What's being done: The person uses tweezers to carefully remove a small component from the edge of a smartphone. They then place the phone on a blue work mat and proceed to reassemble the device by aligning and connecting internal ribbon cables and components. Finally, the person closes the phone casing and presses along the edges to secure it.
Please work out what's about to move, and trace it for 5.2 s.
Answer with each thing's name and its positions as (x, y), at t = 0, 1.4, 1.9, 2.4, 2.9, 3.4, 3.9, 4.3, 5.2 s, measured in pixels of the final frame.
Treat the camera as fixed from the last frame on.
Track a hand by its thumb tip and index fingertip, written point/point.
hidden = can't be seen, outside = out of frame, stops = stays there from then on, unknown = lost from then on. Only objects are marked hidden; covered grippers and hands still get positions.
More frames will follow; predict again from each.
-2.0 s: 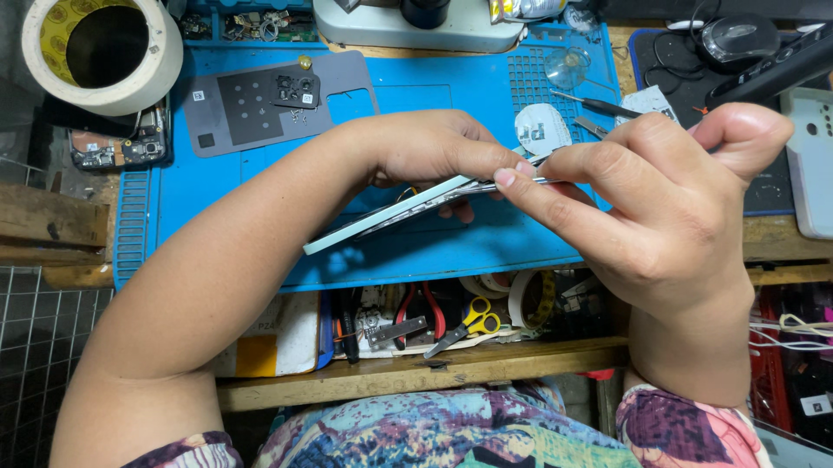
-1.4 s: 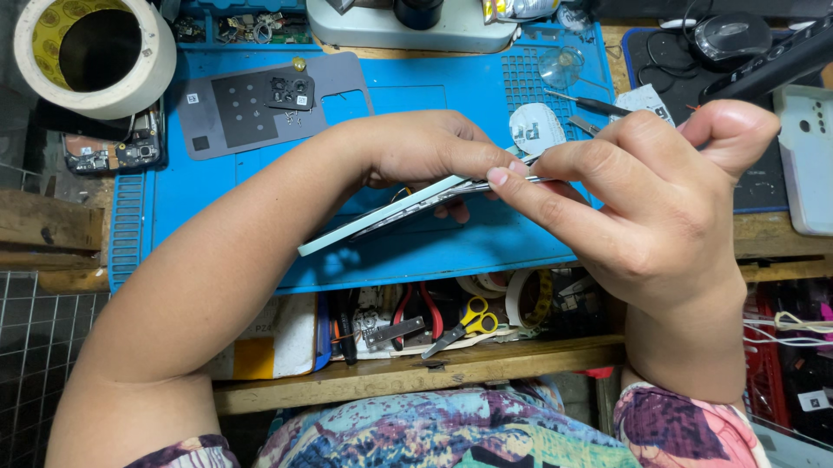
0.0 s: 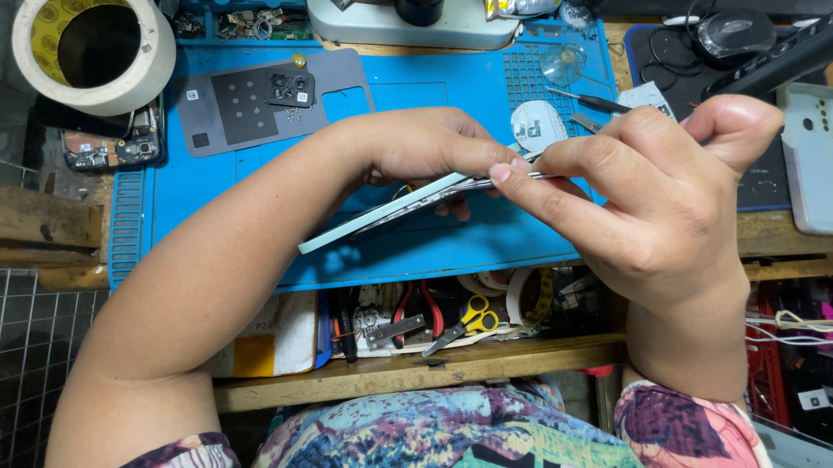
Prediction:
metal tweezers: hidden (498, 163) (536, 159) (532, 152) (551, 158) (590, 158) (580, 151) stops
right hand: (532, 184)/(499, 173) (522, 155)/(514, 142) (555, 155)/(538, 133) (548, 152)/(537, 128) (568, 166)/(548, 136) (598, 155)/(558, 135) (594, 143)/(553, 125) (586, 146)/(552, 127) (587, 149)/(550, 128)

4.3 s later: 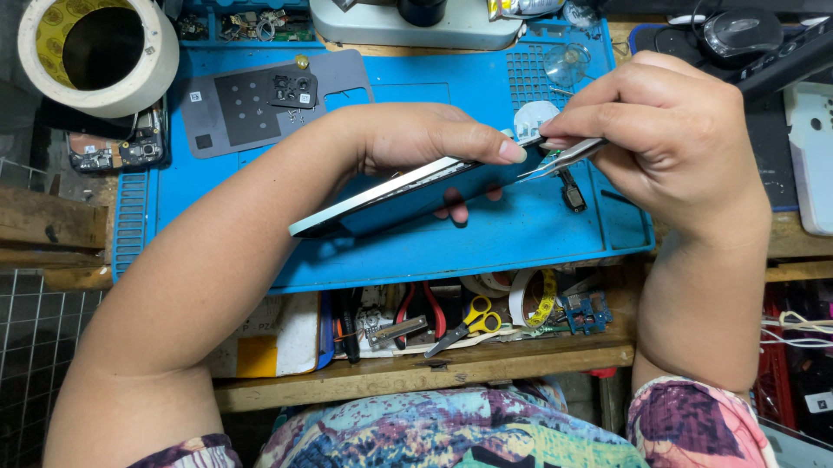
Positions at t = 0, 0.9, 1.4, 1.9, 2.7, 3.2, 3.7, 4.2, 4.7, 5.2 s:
opened smartphone with pale frame and battery: (410, 196) (411, 198) (411, 198) (412, 200) (416, 213) (434, 214) (409, 189) (414, 196) stops
metal tweezers: (582, 149) (580, 151) (580, 153) (582, 154) (663, 131) (677, 132) stops
small black speaker module: (573, 194) (573, 194) (573, 194) (573, 194) (573, 194) (573, 194) (598, 177) (623, 159) (535, 200) (524, 203)
black charging cable with green-lit plug: (618, 198) (618, 198) (618, 197) (617, 197) (630, 157) stops
left hand: (520, 156)/(498, 193) (520, 155)/(500, 192) (521, 158)/(498, 195) (520, 159)/(498, 195) (526, 191)/(498, 195) (496, 224)/(480, 148) (472, 234)/(484, 144) (475, 247)/(496, 151) (486, 250)/(515, 139) (488, 251)/(509, 141)
right hand: (589, 144)/(554, 125) (590, 147)/(553, 126) (590, 150)/(553, 129) (587, 151)/(551, 131) (658, 143)/(651, 115) (607, 196)/(611, 180) (568, 212)/(566, 183) (612, 198)/(640, 145) (544, 199)/(544, 151) (530, 203)/(527, 154)

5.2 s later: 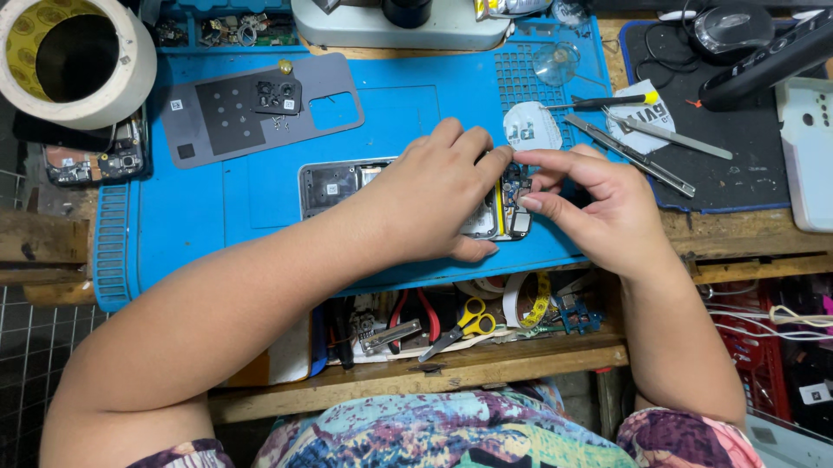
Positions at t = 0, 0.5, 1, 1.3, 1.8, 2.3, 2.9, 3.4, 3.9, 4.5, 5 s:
left hand: (484, 255)/(504, 145) (479, 261)/(494, 159) (466, 269)/(509, 195) (468, 273)/(503, 201) (467, 271)/(505, 199) (470, 265)/(504, 197) (474, 262)/(502, 199) (469, 264)/(500, 204) (470, 262)/(500, 203) (471, 258)/(503, 204) (480, 282)/(511, 173)
right hand: (525, 207)/(522, 157) (520, 204)/(517, 161) (517, 208)/(506, 166) (536, 196)/(532, 173) (552, 243)/(526, 218) (539, 194)/(518, 168) (525, 198)/(510, 174) (534, 194)/(518, 174) (532, 192)/(516, 175) (532, 195)/(514, 170) (532, 187)/(523, 168)

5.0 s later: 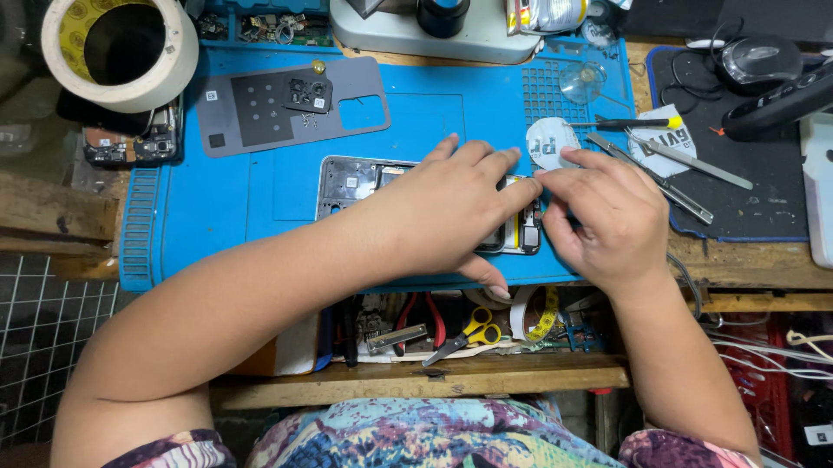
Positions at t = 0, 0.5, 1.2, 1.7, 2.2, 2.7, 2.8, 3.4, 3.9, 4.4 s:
opened smartphone with pale frame and battery: (429, 207) (423, 222) stops
black phone chassis with exposed ribbon cables: hidden outside outside (101, 369) (409, 158) (501, 189) (505, 190) (503, 127) stops
left hand: (494, 288)/(534, 182) (359, 380)/(372, 249) (53, 384)/(34, 278) (250, 383)/(137, 312) (363, 253)/(414, 165) (426, 218)/(474, 162) (429, 218)/(477, 168) (416, 76)/(456, 83) (406, 79)/(456, 95) (387, 76)/(451, 90)
right hand: (553, 197)/(546, 178) (548, 188)/(554, 143) (548, 187)/(552, 145) (547, 188)/(549, 145) (552, 188)/(555, 145) (608, 219)/(651, 110) (563, 252)/(645, 116) (529, 224)/(621, 136) (525, 225)/(619, 140) (527, 224)/(613, 136)

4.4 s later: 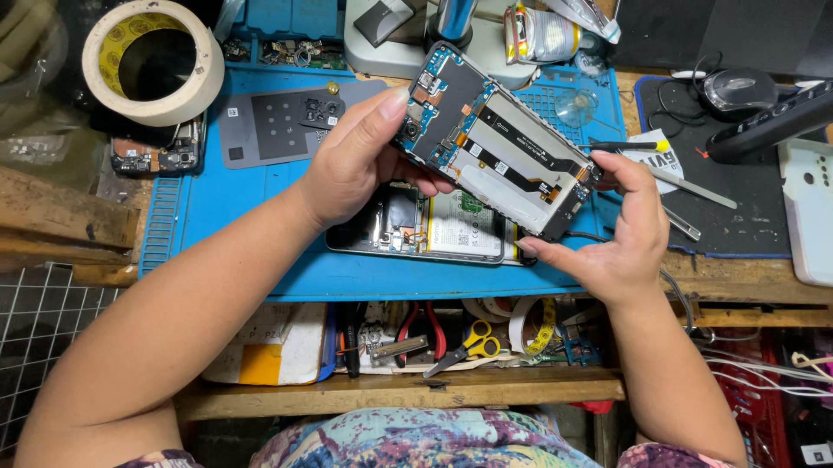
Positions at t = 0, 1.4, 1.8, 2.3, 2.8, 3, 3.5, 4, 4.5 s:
black phone chassis with exposed ribbon cables: (495, 143) (494, 147) (494, 145) (497, 147) (495, 173) (492, 191) (502, 206) (498, 209) (484, 228)
left hand: (393, 98)/(451, 112) (442, 164)/(446, 79) (430, 136)/(464, 87) (438, 145)/(456, 83) (442, 155)/(466, 100) (451, 169)/(482, 120) (461, 182)/(497, 139) (462, 178)/(498, 139) (463, 176)/(490, 125)
right hand: (522, 238)/(600, 156) (509, 253)/(600, 163) (505, 251)/(580, 162) (504, 258)/(583, 171) (519, 286)/(590, 167) (527, 250)/(571, 184) (507, 223)/(515, 182) (506, 193)/(509, 176) (497, 198)/(504, 181)

